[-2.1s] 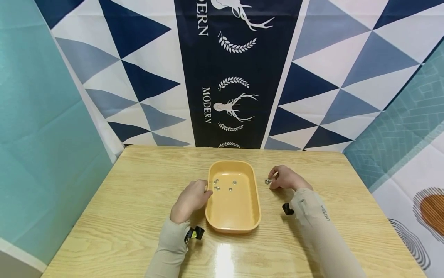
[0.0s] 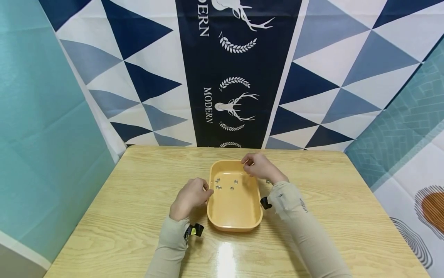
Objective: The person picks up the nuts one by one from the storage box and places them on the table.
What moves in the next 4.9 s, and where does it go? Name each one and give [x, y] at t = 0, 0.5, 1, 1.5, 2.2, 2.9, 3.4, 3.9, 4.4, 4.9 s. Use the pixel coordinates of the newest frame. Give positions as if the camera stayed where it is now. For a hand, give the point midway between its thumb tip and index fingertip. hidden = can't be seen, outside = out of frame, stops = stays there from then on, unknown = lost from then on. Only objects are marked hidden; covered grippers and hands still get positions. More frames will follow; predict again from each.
small silver nut: [236, 181] [236, 181] [236, 181] [236, 182] hidden hidden [241, 177] [248, 171] [255, 170] [265, 171]
right hand: [251, 166] [247, 173] [243, 177] [244, 178] [247, 183] [245, 183] [249, 175] [256, 171] [263, 168] [272, 170]

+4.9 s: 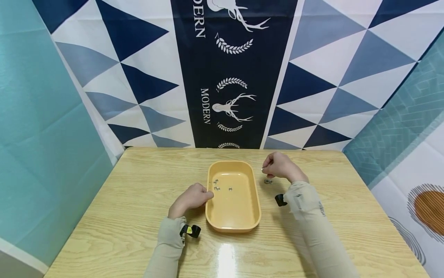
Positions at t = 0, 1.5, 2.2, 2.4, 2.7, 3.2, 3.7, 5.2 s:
small silver nut: [263, 171] [275, 183] [275, 183] [275, 183] [275, 183] [275, 183] [274, 182] hidden
right hand: [271, 170] [283, 184] [283, 184] [284, 185] [283, 185] [284, 184] [281, 183] [261, 161]

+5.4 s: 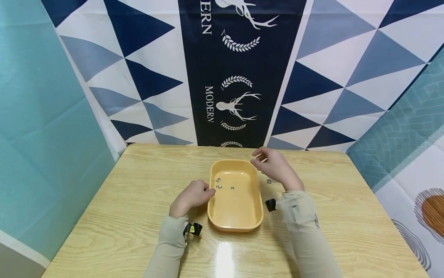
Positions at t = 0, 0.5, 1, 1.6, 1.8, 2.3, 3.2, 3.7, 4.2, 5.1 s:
small silver nut: [232, 188] [232, 188] [232, 188] [232, 188] [232, 188] [232, 188] [232, 188] [234, 186] [239, 182] [249, 178]
right hand: [260, 158] [248, 158] [242, 166] [239, 178] [240, 182] [241, 188] [241, 189] [243, 185] [247, 181] [258, 178]

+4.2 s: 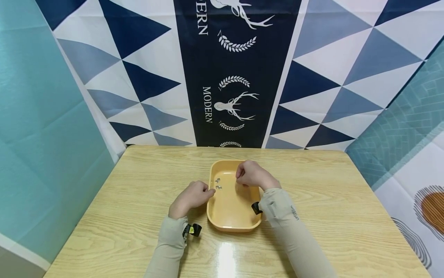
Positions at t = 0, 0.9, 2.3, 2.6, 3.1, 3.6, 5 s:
small silver nut: [237, 181] [247, 178] [265, 178] [269, 179] [274, 179] [279, 181] [282, 184]
right hand: [246, 181] [256, 178] [274, 177] [278, 178] [282, 179] [287, 182] [290, 186]

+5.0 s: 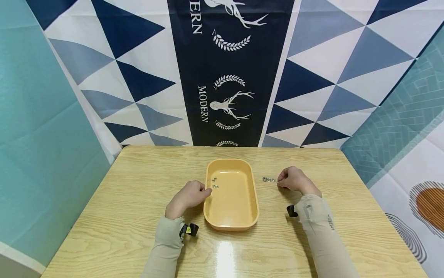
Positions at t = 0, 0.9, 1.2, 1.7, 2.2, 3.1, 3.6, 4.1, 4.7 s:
right hand: [286, 184] [284, 183] [284, 183] [284, 183] [285, 182] [282, 169] [275, 161] [264, 155] [249, 144]

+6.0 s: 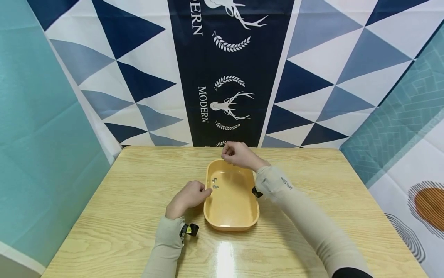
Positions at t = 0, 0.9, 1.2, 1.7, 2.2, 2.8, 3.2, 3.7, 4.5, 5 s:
right hand: [230, 156] [223, 175] [223, 180] [224, 186] [224, 188] [225, 189] [225, 189] [225, 190] [227, 189] [228, 185]

